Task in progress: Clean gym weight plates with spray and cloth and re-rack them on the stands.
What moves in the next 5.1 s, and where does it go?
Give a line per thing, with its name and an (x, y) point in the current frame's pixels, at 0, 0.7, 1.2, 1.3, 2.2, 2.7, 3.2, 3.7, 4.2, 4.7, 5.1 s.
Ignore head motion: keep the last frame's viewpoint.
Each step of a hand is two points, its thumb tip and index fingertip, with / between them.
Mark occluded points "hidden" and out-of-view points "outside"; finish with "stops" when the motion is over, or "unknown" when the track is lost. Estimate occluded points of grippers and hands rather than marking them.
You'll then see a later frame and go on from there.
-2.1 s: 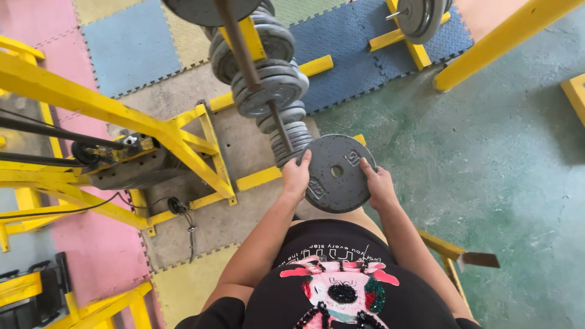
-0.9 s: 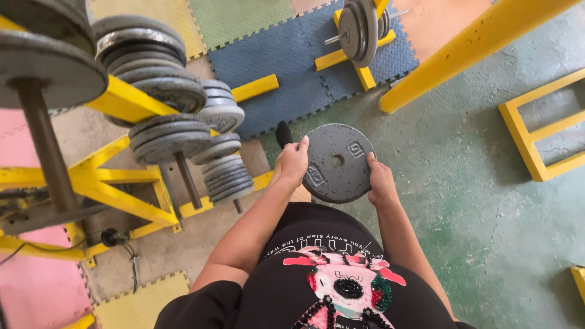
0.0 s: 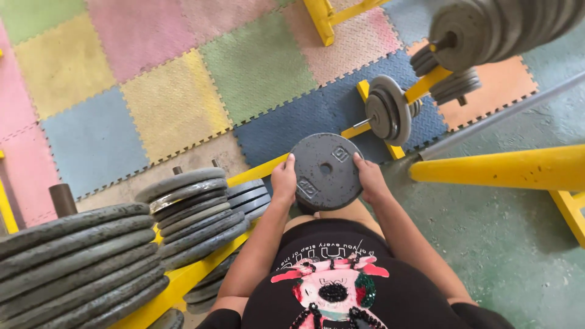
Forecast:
grey 10 lb weight plate: (325, 170) (270, 67) outside outside outside outside outside outside outside outside outside
left hand: (290, 155)/(298, 159) (236, 72)/(247, 76) outside outside outside outside outside outside outside stops
right hand: (357, 155)/(347, 163) (284, 35)/(286, 50) outside outside outside outside outside outside outside outside outside

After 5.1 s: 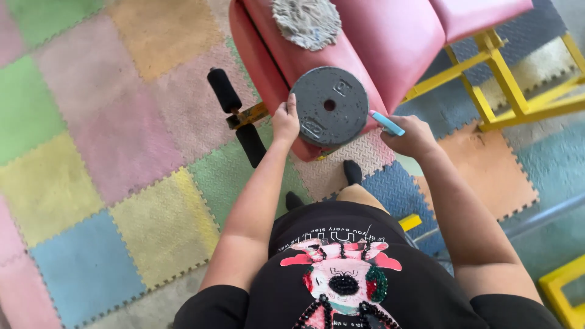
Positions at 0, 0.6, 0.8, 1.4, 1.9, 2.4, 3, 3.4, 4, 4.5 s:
white spray bottle with teal trigger: (402, 144) (387, 61) (385, 35) stops
round grey cleaning cloth: (306, 18) (306, 18) (306, 18) (306, 18) (304, 23) (315, 88) (324, 99) (313, 99) (342, 84) (324, 118)
left hand: (292, 95)/(294, 108) (290, 95)/(290, 105) (293, 95)/(291, 105) (292, 95)/(294, 103) (289, 98)/(294, 102) (278, 104)/(292, 113) (279, 103)/(292, 106) (274, 109)/(284, 104) (279, 101)/(290, 106) (273, 107)/(294, 106)
right hand: (382, 136)/(381, 129) (376, 54)/(368, 42) (385, 16)/(385, 16) (383, 71)/(388, 64) (308, 39)/(306, 8) (319, 127)/(310, 101) (312, 120)/(304, 88) (306, 106)/(299, 81) (355, 92)/(342, 70) (325, 139)/(309, 116)

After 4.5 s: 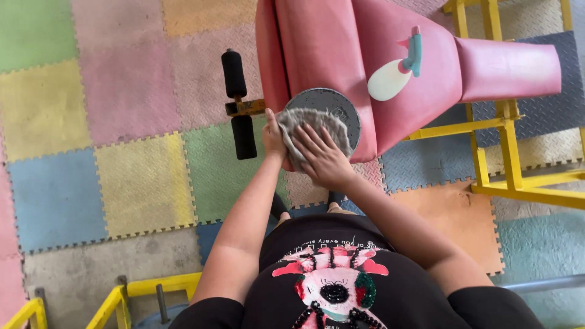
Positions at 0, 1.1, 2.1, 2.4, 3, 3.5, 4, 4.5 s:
grey 10 lb weight plate: (322, 123) (317, 127) (317, 128) (320, 128) (325, 128) (342, 133) (320, 132) (319, 117)
round grey cleaning cloth: (314, 137) (336, 99) (328, 152) (342, 130) (354, 135) (377, 121) (366, 110) (373, 121)
left hand: (266, 111)/(289, 116) (273, 109)/(281, 114) (281, 110)/(290, 113) (283, 106)/(289, 111) (296, 100)/(293, 115) (290, 101)/(281, 75) (290, 115)/(300, 113) (294, 100)/(293, 98)
right hand: (302, 161)/(294, 135) (327, 109)/(331, 84) (323, 176)/(315, 151) (337, 141)/(346, 115) (365, 123)/(362, 120) (390, 123)/(369, 121) (382, 92)/(372, 109) (396, 100)/(371, 98)

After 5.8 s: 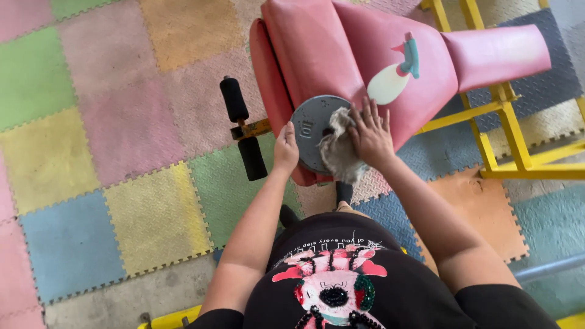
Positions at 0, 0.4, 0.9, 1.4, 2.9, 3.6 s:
round grey cleaning cloth: (342, 146) (307, 122) (339, 133) (310, 134) (318, 53) (325, 51)
left hand: (289, 124)/(293, 124) (278, 131)/(288, 129) (276, 129)/(287, 135) (275, 135)/(287, 132) (290, 124)/(294, 137) (296, 122)/(296, 137)
right hand: (349, 127)/(353, 104) (296, 107)/(300, 77) (336, 141)/(319, 119) (299, 140)/(292, 113) (326, 39)/(336, 31) (352, 109)/(358, 113)

